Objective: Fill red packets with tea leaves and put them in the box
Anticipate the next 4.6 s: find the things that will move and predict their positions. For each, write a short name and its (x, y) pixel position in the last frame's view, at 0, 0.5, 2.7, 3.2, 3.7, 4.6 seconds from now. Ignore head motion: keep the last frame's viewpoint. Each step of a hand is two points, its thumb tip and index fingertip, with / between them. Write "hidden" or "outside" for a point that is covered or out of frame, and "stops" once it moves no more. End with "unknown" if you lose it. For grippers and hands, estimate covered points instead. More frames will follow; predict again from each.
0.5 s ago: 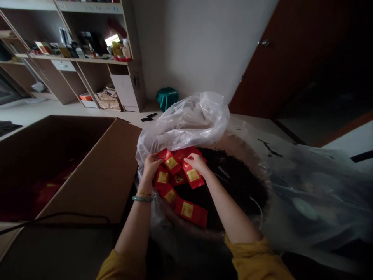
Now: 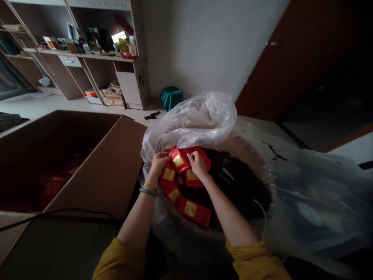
bunch of red tea packets: (178, 165) (163, 168) (175, 176) (159, 170) (34, 170) hidden
small bunch of red tea packets: (192, 210) (192, 210) (192, 210) (192, 210) (192, 205) (193, 196)
left hand: (172, 157)/(168, 154) (152, 159)/(146, 154) (169, 168)/(165, 161) (150, 158)/(147, 150) (4, 158)/(2, 150) (181, 197)/(184, 189)

